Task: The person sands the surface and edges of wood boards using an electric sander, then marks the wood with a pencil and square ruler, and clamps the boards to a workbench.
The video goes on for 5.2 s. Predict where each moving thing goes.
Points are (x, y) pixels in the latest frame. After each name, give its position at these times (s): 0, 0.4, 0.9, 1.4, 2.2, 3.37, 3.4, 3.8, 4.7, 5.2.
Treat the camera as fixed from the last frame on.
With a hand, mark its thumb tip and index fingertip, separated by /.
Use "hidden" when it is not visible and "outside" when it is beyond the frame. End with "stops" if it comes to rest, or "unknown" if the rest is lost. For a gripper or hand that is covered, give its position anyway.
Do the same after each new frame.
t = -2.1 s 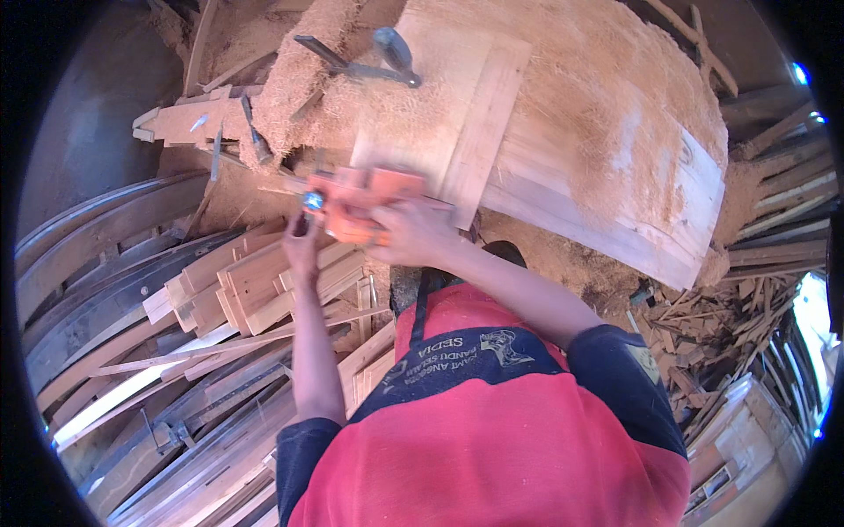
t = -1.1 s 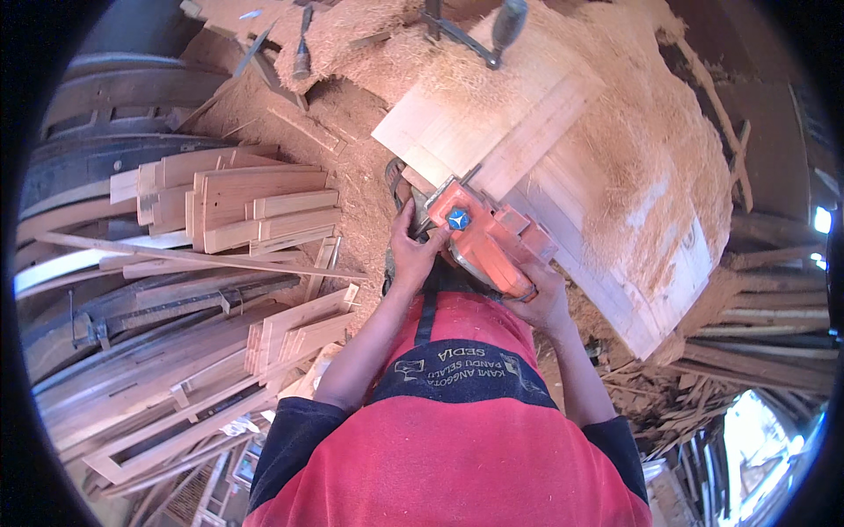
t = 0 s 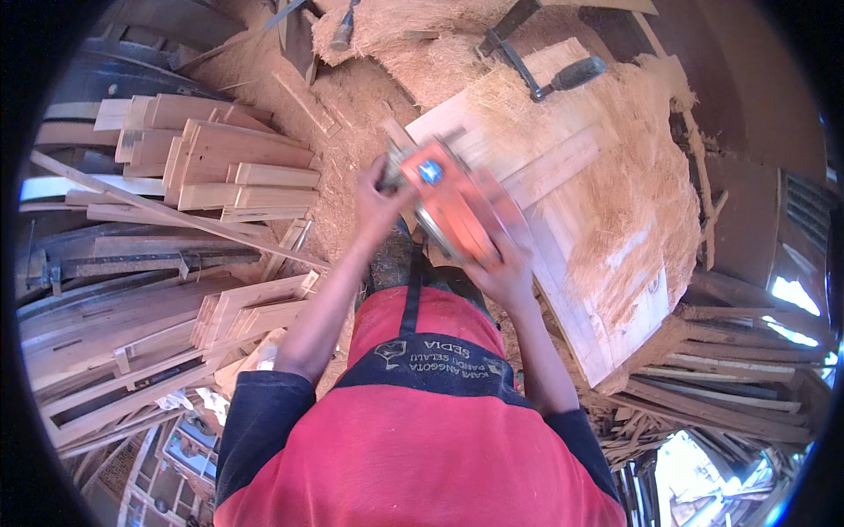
orange electric planer: (455, 206) (457, 201) (382, 163) (453, 320) (444, 214) (412, 178) (400, 158) (438, 220) (467, 258) (391, 162)
left hand: (418, 184)/(384, 155) (429, 193)/(393, 162) (347, 144)/(318, 133) (426, 276)/(394, 258) (437, 187)/(398, 163) (409, 147)/(377, 126) (399, 134)/(373, 116) (437, 193)/(400, 165) (465, 229)/(430, 199) (389, 117)/(361, 100)
right hand: (467, 257)/(481, 237) (475, 265)/(486, 242) (406, 215)/(420, 190) (482, 341)/(491, 325) (488, 267)/(496, 248) (464, 221)/(474, 209) (455, 208)/(466, 197) (487, 271)/(501, 259) (516, 302)/(522, 285) (449, 185)/(455, 169)

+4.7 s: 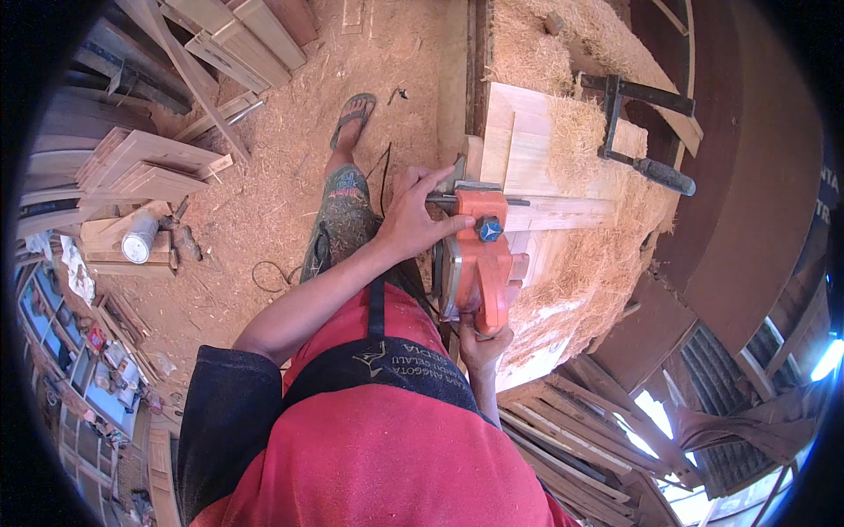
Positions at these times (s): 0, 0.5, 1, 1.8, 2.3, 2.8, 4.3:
orange electric planer: (481, 256) (509, 117) (484, 245) (481, 272) (516, 387) (524, 382) (527, 384)
metal F-clamp: (615, 119) (615, 119) (615, 119) (615, 119) (615, 119) (615, 119) (628, 98)
left hand: (467, 216)/(448, 163) (487, 61)/(466, 24) (469, 204)/(449, 153) (428, 215)/(428, 161) (419, 323)/(422, 304) (490, 301)/(479, 281) (605, 87)/(602, 80)
right hand: (466, 312)/(479, 299) (499, 169)/(513, 159) (469, 303)/(480, 292) (477, 327)/(483, 300) (509, 393)/(510, 390) (518, 389)/(529, 387) (677, 135)/(659, 130)

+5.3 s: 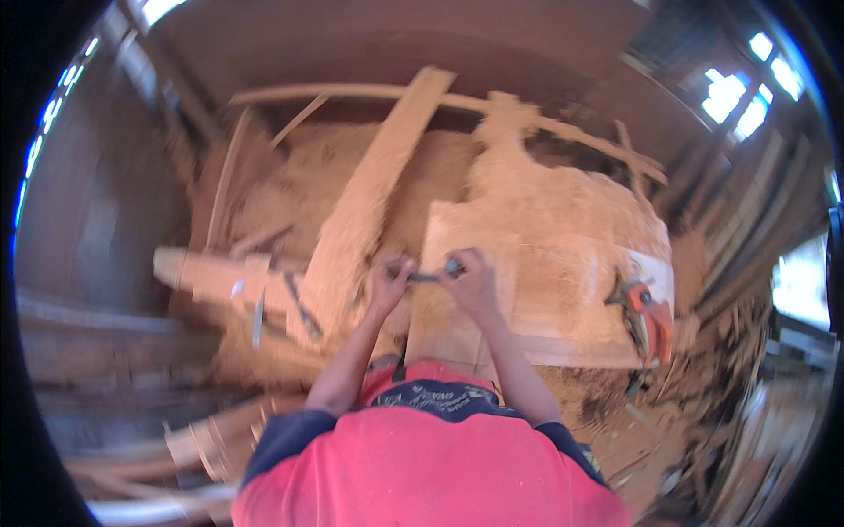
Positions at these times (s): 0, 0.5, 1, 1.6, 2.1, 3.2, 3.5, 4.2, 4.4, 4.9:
light wooden panel: (464, 290) (464, 290) (469, 297) (469, 297) (506, 261) (446, 512) outside outside outside outside
metal F-clamp: (422, 275) (321, 276) (315, 303) (311, 310) stops
left hand: (407, 263)/(405, 265) (312, 264)/(311, 265) (284, 310)/(282, 308) (283, 310)/(292, 311) (397, 350)/(406, 350) (452, 512)/(447, 508) outside outside outside (422, 493)/(417, 490)
right hand: (441, 278)/(446, 256) (486, 306)/(488, 292) (502, 354)/(515, 348) (512, 338)/(505, 342) (542, 315)/(548, 316) (462, 441)/(463, 436) (492, 390)/(492, 386) (537, 472)/(538, 463) (540, 473)/(543, 466) (555, 464)/(558, 460)

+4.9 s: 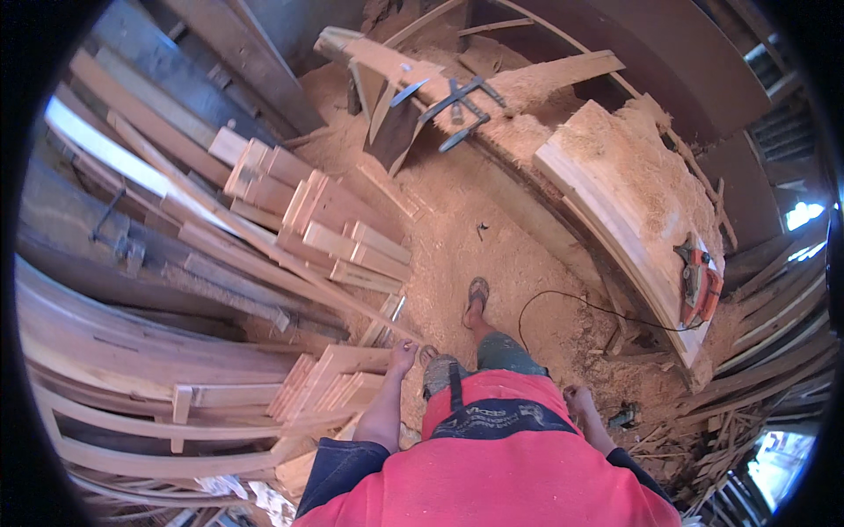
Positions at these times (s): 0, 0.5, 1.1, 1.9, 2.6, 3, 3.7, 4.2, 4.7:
dark board with pale edges: (394, 132) (394, 132) (390, 123) (361, 153) (513, 236) (555, 263) (551, 247) (583, 218) (566, 232)
left hand: (415, 343)/(409, 341) (394, 203)/(387, 200) (413, 128)/(422, 114) (365, 154)/(368, 152) (497, 152)/(497, 139) (488, 144)/(477, 145) (499, 162)/(493, 160) (523, 145)/(518, 151) (505, 158)/(501, 162)
right hand: (562, 391)/(564, 393) (561, 280)/(558, 282) (549, 328)/(548, 336) (542, 297)/(541, 302) (570, 344)/(562, 348) (635, 353)/(622, 335) (615, 326)/(609, 325) (644, 293)/(638, 303) (633, 307)/(630, 320)

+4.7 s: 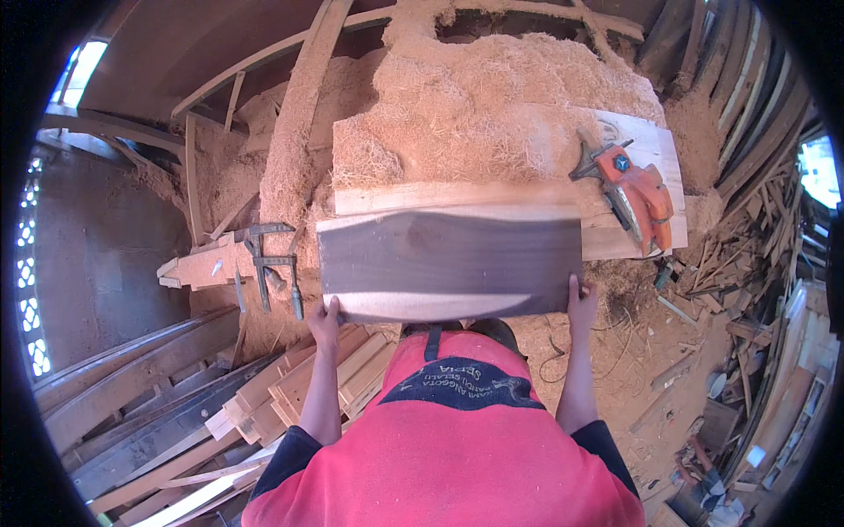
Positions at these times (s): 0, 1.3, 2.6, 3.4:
orange electric planer: (634, 195) (650, 175) stops
dark board with pale edges: (451, 263) (459, 232) (466, 229) (472, 220)
left hand: (336, 296)/(339, 296) (347, 248)/(344, 260) (350, 255)/(351, 265) (274, 253)/(264, 255)
right hand: (572, 278)/(580, 283) (655, 190)/(669, 183) (596, 258)/(591, 263) (574, 295)/(590, 287)

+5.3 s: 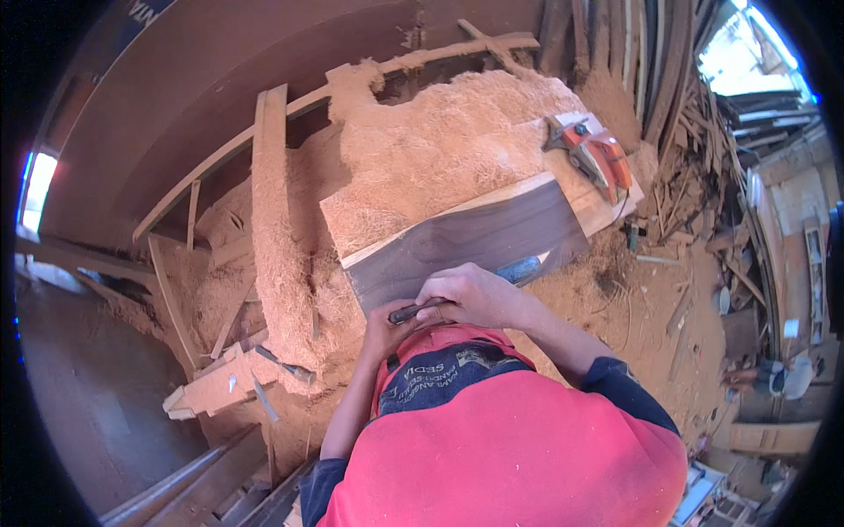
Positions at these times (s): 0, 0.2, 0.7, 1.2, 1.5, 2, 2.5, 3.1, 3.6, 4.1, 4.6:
metal F-clamp: (429, 307) (452, 294) (356, 313) (338, 317) (344, 304) (358, 286) (368, 277) (362, 278) stops
left hand: (425, 324)/(417, 306) (428, 323)/(422, 310) (324, 326)/(325, 328) (319, 329)/(318, 331) (331, 310)/(326, 310) (347, 291)/(334, 293) (351, 282)/(339, 284) (345, 278)/(333, 278) (347, 277)/(334, 277) (346, 276)/(333, 277) (340, 278)/(329, 277)
right hand: (427, 320)/(430, 304) (424, 321)/(426, 305) (439, 273)/(445, 211) (369, 293)/(358, 270) (380, 283)/(375, 261) (393, 275)/(391, 248) (394, 266)/(396, 239) (393, 274)/(384, 246) (391, 271)/(384, 243) (384, 268)/(384, 240) (376, 273)/(375, 247)

